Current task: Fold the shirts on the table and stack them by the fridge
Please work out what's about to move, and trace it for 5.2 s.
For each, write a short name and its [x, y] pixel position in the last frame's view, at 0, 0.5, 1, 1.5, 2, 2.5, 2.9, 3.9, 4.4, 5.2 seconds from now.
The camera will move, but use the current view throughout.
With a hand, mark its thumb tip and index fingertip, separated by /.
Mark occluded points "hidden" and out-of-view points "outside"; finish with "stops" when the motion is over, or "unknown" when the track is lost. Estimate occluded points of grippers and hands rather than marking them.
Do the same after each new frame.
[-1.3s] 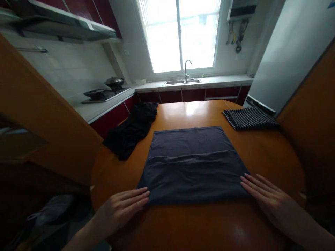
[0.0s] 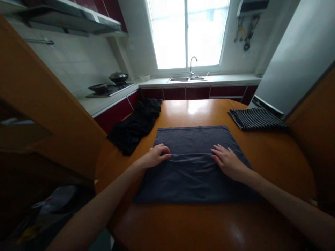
blue-grey shirt: [196, 163] [197, 164] [198, 162] [198, 162] [198, 162] [198, 162] [198, 162] [198, 162] [198, 162] [200, 172]
left hand: [170, 155]/[169, 156] [170, 151]/[167, 156] [197, 178]/[200, 160] [197, 182]/[198, 159] [197, 182]/[197, 158] [197, 181]/[196, 158] [195, 179]/[194, 157] [149, 203]/[160, 185] [137, 200]/[152, 193] [129, 195]/[139, 193]
right hand: [213, 156]/[210, 151] [229, 149]/[232, 153] [204, 167]/[199, 151] [199, 174]/[199, 155] [198, 179]/[197, 158] [197, 178]/[195, 157] [224, 163]/[224, 150] [248, 198]/[238, 176] [272, 197]/[255, 188] [289, 198]/[275, 191]

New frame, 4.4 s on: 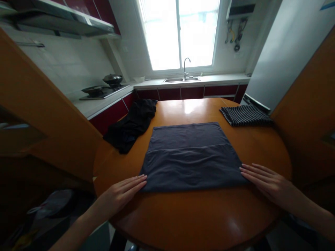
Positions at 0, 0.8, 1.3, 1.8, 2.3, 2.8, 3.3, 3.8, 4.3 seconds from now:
blue-grey shirt: [191, 158] [192, 163] [191, 143] [190, 143] [190, 140] [188, 139] stops
left hand: [134, 191]/[148, 184] [127, 185]/[136, 183] [144, 129]/[145, 132] [158, 129]/[156, 132] [157, 129]/[155, 131] [156, 129]/[154, 129] [189, 137]/[189, 131] [162, 133]/[160, 127] [149, 142]/[146, 139]
right hand: [255, 182]/[240, 174] [267, 180]/[255, 174] [241, 124]/[239, 125] [221, 126]/[220, 127] [220, 124]/[219, 125] [216, 123]/[217, 122] [188, 138]/[189, 131] [212, 128]/[213, 122] [225, 133]/[228, 137]

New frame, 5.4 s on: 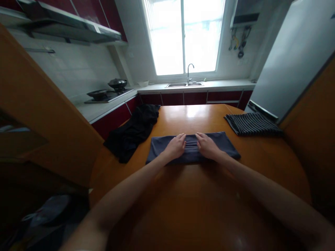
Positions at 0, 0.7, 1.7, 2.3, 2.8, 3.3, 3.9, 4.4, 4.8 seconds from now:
right hand: [199, 142]/[196, 135] [213, 136]/[214, 130] [225, 133]/[225, 134] [207, 134]/[207, 130] [214, 134]/[217, 130] [215, 134]/[218, 129] [192, 146]/[192, 139] [219, 132]/[218, 132] [218, 136]/[221, 133]

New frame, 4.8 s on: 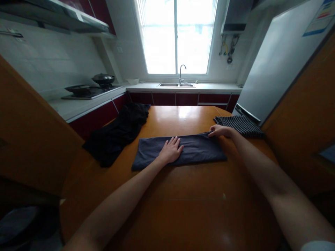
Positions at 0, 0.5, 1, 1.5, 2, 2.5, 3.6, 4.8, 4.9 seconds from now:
blue-grey shirt: [181, 151] [179, 150] [170, 151] [171, 151] [168, 151] [161, 146] [155, 151] [159, 152] [159, 152]
right hand: [208, 137]/[210, 135] [207, 133]/[207, 128] [189, 127]/[190, 127] [207, 137]/[204, 137] [196, 143]/[198, 134] [180, 154]/[187, 136] [180, 162]/[168, 150] [169, 135]/[168, 136] [169, 135]/[169, 137]

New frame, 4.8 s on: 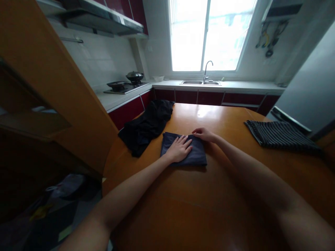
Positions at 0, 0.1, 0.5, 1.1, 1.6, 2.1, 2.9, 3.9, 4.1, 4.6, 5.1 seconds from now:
left hand: [192, 147]/[192, 140] [192, 147]/[192, 140] [192, 148]/[193, 141] [189, 147]/[191, 139] [189, 147]/[191, 140] [189, 147]/[191, 140] [190, 147]/[192, 139] [183, 142]/[183, 135] [176, 138]/[176, 132] [177, 134]/[177, 129] [186, 146]/[185, 137]
right hand: [193, 134]/[191, 134] [193, 134]/[192, 135] [195, 135]/[196, 135] [197, 138]/[198, 132] [201, 163]/[193, 146] [204, 160]/[194, 144] [202, 144]/[199, 138] [190, 148]/[192, 140] [190, 147]/[192, 140] [211, 142]/[209, 135] [195, 156]/[193, 147]

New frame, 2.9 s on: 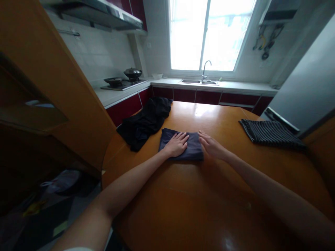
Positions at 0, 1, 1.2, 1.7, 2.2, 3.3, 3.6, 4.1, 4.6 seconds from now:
blue-grey shirt: [181, 146] [181, 146] [181, 146] [181, 146] [181, 146] [180, 146] [180, 145] [185, 145] [231, 137]
left hand: [187, 143]/[189, 136] [181, 139]/[180, 131] [173, 134]/[173, 128] [175, 130]/[175, 126] [183, 142]/[182, 134] [166, 139]/[162, 132] [169, 140]/[163, 129] [173, 139]/[170, 129] [213, 132]/[210, 121]
right hand: [198, 140]/[195, 134] [187, 144]/[189, 137] [187, 143]/[189, 136] [207, 138]/[205, 132] [192, 151]/[190, 143] [197, 145]/[197, 142] [195, 146]/[196, 141] [200, 148]/[202, 137] [249, 141]/[244, 131]

